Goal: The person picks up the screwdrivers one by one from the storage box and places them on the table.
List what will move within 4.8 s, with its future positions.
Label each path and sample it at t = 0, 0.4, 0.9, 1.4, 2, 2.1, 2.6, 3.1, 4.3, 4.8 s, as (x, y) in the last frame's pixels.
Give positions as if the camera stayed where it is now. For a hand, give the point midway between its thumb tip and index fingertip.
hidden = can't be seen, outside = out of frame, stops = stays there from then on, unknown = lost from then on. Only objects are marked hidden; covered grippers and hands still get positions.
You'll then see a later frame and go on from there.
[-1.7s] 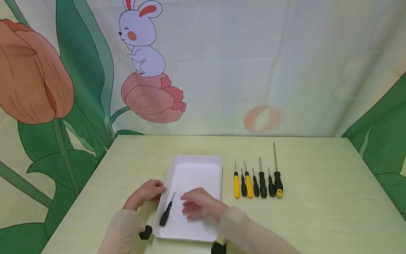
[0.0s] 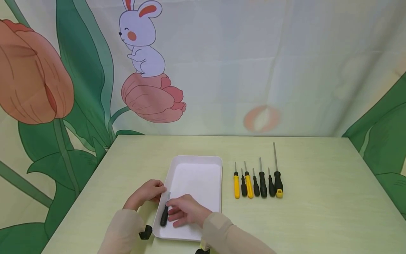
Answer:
small black screwdriver: (166, 211) (165, 214) (163, 218) (162, 220) (161, 220) (161, 220) (164, 218) (170, 215) (191, 199) (203, 192)
right hand: (168, 197) (168, 199) (164, 204) (161, 209) (161, 210) (161, 209) (163, 209) (169, 206) (187, 192) (197, 185)

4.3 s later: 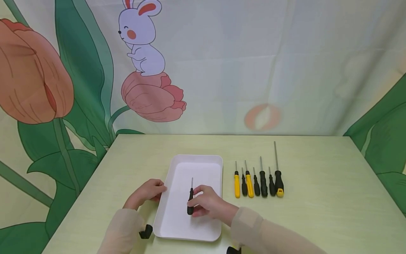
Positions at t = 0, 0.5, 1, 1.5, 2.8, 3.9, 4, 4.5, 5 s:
small black screwdriver: (191, 198) (203, 192) (215, 183) (227, 175) (259, 164) (284, 168) (286, 169) (289, 175) (289, 181)
right hand: (187, 191) (197, 185) (209, 177) (219, 171) (248, 160) (269, 164) (270, 165) (274, 170) (275, 175)

